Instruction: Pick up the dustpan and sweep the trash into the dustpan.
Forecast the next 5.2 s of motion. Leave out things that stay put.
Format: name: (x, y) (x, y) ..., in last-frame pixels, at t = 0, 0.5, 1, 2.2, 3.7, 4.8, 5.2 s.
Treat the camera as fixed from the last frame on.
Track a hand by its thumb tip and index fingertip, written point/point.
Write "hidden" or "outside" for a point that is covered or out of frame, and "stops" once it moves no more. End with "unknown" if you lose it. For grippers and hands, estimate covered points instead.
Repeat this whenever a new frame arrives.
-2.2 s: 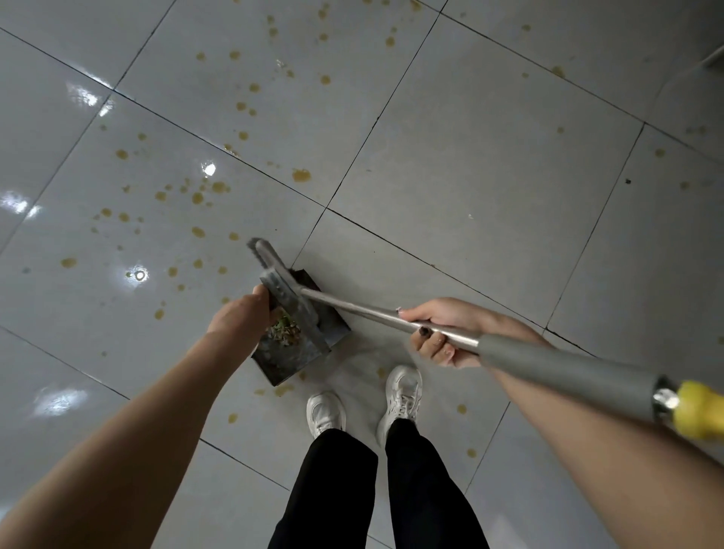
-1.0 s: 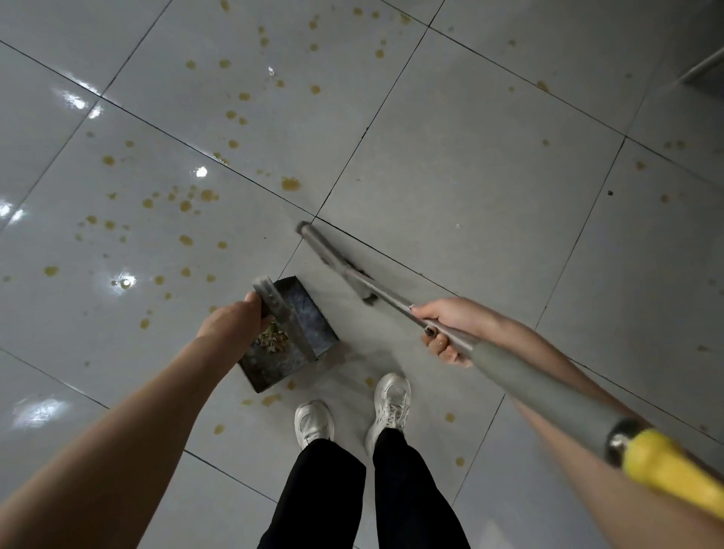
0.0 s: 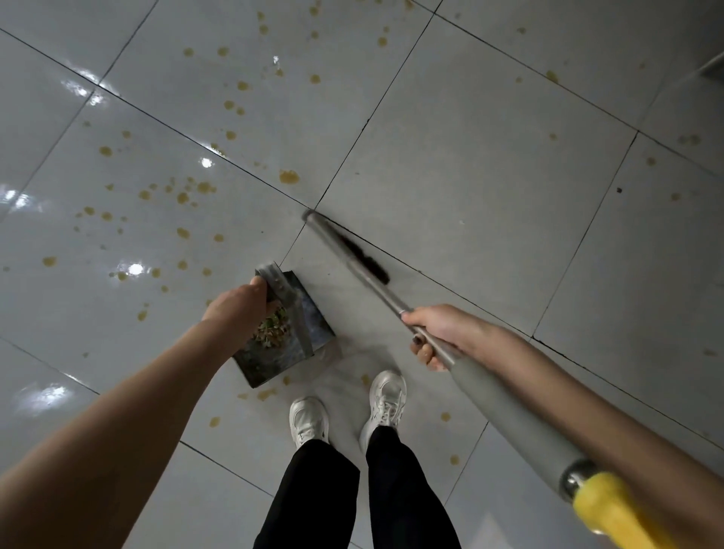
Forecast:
grey broom with yellow handle tip: (402, 311) (395, 322) (372, 346) (367, 351) (376, 333) (526, 322) (528, 305)
grey metal dustpan with long handle: (283, 326) (281, 334) (273, 345) (168, 386) (199, 391) (297, 356) (325, 346)
left hand: (273, 298)/(258, 294) (259, 310)/(242, 306) (252, 322)/(235, 318) (110, 377)/(80, 406) (138, 396)/(122, 412) (267, 350)/(255, 349) (308, 328)/(291, 325)
right hand: (400, 318)/(413, 331) (398, 329)/(401, 334) (374, 344)/(386, 357) (367, 350)/(378, 380) (377, 320)/(387, 344) (533, 314)/(553, 329) (526, 307)/(530, 312)

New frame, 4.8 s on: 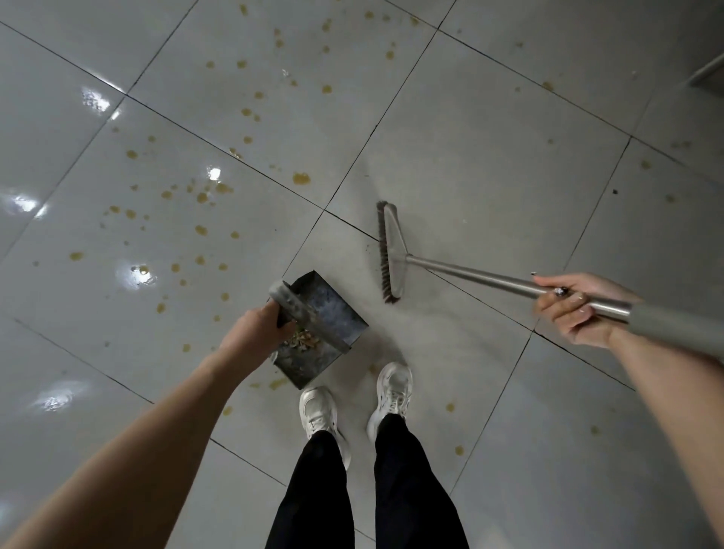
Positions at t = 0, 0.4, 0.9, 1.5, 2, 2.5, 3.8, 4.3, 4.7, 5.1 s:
grey broom with yellow handle tip: (520, 288) (523, 274) (476, 314) (452, 332) (452, 319) (511, 291) (448, 335) (462, 300) (419, 331) (466, 308)
grey metal dustpan with long handle: (315, 328) (339, 321) (344, 322) (343, 319) (342, 316) (343, 317) (338, 325) (319, 321) stops
left hand: (287, 322)/(277, 321) (324, 303)/(309, 301) (345, 294)/(329, 292) (341, 296)/(323, 292) (333, 301)/(316, 298) (327, 307)/(313, 300) (319, 309)/(303, 308) (314, 298)/(295, 291) (316, 292)/(299, 289) (323, 286)/(305, 281)
right hand: (527, 281)/(544, 291) (521, 277)/(525, 280) (479, 312)/(495, 322) (448, 331)/(452, 338) (454, 327)/(449, 326) (512, 294)/(498, 295) (446, 330)/(454, 341) (459, 301)/(453, 303) (417, 326)/(436, 348) (467, 311)/(453, 315)

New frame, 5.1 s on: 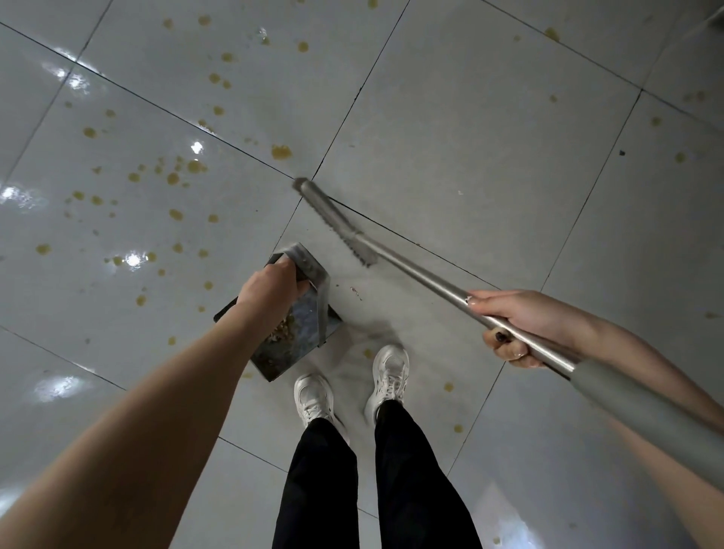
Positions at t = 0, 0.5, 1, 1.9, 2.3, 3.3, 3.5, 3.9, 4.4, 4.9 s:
grey broom with yellow handle tip: (464, 301) (408, 361) (409, 336) (425, 329) (442, 309) (394, 360) (374, 342) (390, 252) (422, 234) (424, 279)
grey metal dustpan with long handle: (296, 319) (291, 321) (288, 321) (283, 321) (263, 308) (176, 363) (177, 398) (257, 389) (334, 378) (349, 379)
left hand: (304, 278)/(284, 272) (294, 286)/(279, 281) (285, 293)/(268, 288) (268, 306)/(253, 298) (196, 307)/(176, 309) (111, 342)/(95, 339) (131, 376)/(120, 375) (222, 376)/(212, 389) (304, 365)/(298, 385) (309, 361)/(308, 379)
right hand: (465, 305)/(449, 309) (399, 349)/(411, 370) (409, 336)/(412, 356) (425, 328)/(416, 331) (434, 305)/(435, 312) (379, 346)/(395, 372) (358, 333)/(370, 355) (394, 264)/(394, 264) (429, 246)/(428, 246) (436, 285)/(437, 286)

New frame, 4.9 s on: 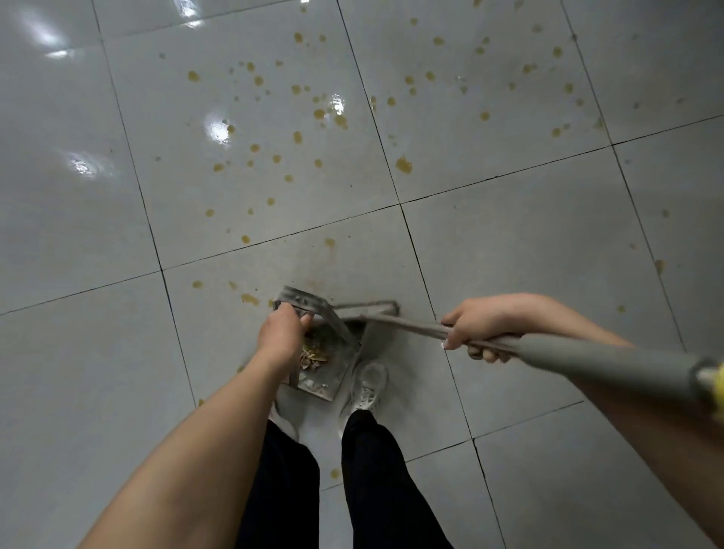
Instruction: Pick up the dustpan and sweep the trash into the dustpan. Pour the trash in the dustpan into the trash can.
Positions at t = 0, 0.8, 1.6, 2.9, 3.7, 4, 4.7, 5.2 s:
grey broom with yellow handle tip: (441, 332) (419, 296) (383, 346) (408, 348) (394, 361) (423, 349) outside outside
grey metal dustpan with long handle: (320, 351) (306, 357) (282, 363) (273, 371) (276, 376) (282, 364) (393, 287) (554, 126)
left hand: (306, 313)/(294, 324) (293, 331)/(279, 338) (283, 314)/(269, 324) (261, 325)/(249, 334) (270, 334)/(255, 344) (267, 333)/(258, 341) (386, 184)/(371, 208) outside
right hand: (446, 343)/(445, 344) (417, 301)/(414, 298) (380, 347)/(392, 366) (404, 340)/(429, 359) (386, 361)/(401, 373) (411, 343)/(418, 356) (699, 153)/outside outside

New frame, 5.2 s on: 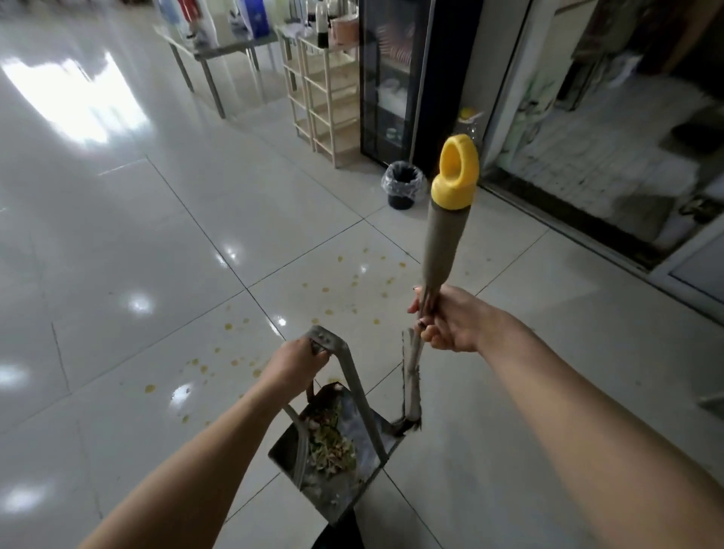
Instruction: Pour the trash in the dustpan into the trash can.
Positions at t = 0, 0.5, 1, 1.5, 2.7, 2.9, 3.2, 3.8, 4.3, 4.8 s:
grey broom with yellow handle tip: (430, 294) (429, 169) (388, 64) (348, 39) (341, 9) (342, 10) (350, 18) (355, 36) (358, 56) (361, 74)
grey metal dustpan with long handle: (337, 444) (310, 299) (288, 201) (260, 142) (271, 67) (279, 60) (289, 62) (312, 63) (321, 71) (327, 77)
left hand: (324, 349)/(320, 360) (317, 232)/(313, 238) (285, 141)/(278, 146) (251, 98)/(246, 98) (275, 43)/(274, 48) (282, 40)/(280, 46) (295, 44)/(293, 49) (318, 59)/(315, 55) (326, 67)/(323, 68) (329, 76)/(325, 72)
right hand: (415, 299)/(416, 313) (431, 150)/(415, 186) (368, 71)/(376, 90) (335, 54)/(338, 65) (334, 21)/(337, 25) (337, 20)/(339, 23) (343, 28)/(345, 34) (349, 42)/(351, 48) (354, 64)/(354, 64) (357, 80)/(356, 82)

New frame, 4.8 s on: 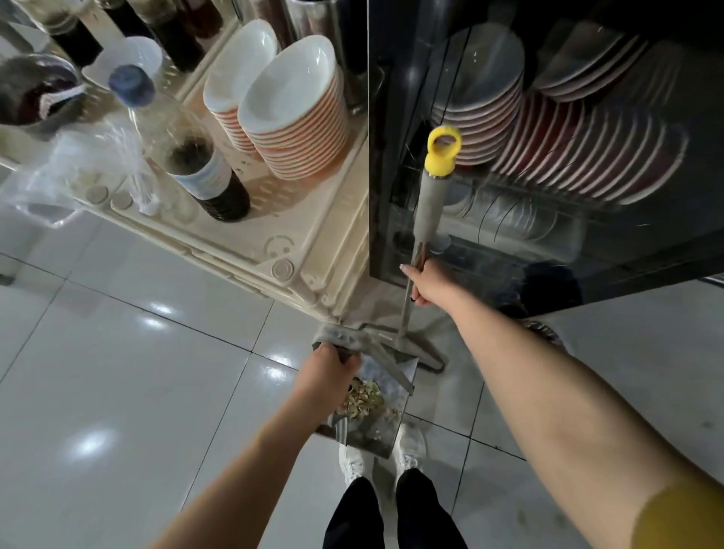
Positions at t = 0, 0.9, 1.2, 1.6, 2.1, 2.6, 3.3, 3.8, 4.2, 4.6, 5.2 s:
grey broom with yellow handle tip: (417, 256) (433, 244) stops
grey metal dustpan with long handle: (366, 396) (394, 394) (412, 414) (431, 451) (469, 523) outside (621, 475) (702, 421) (671, 402) (660, 395) (640, 377)
left hand: (351, 354)/(343, 374) (383, 345)/(379, 367) (402, 347)/(404, 365) (441, 355)/(436, 371) (520, 413)/(522, 434) (556, 425)/(553, 441) (656, 432)/(605, 404) (718, 402)/(663, 364) (654, 377)/(633, 363) (605, 367)/(596, 345) (540, 353)/(541, 342)
right hand: (402, 264)/(412, 283) (425, 246)/(441, 255) (457, 335)/(445, 341) (464, 423)/(453, 399) (428, 479)/(458, 470) (473, 499)/(484, 504) (580, 460)/(596, 462) (617, 417)/(633, 419) (609, 407)/(616, 406) (601, 406)/(607, 403) (594, 397)/(588, 380)

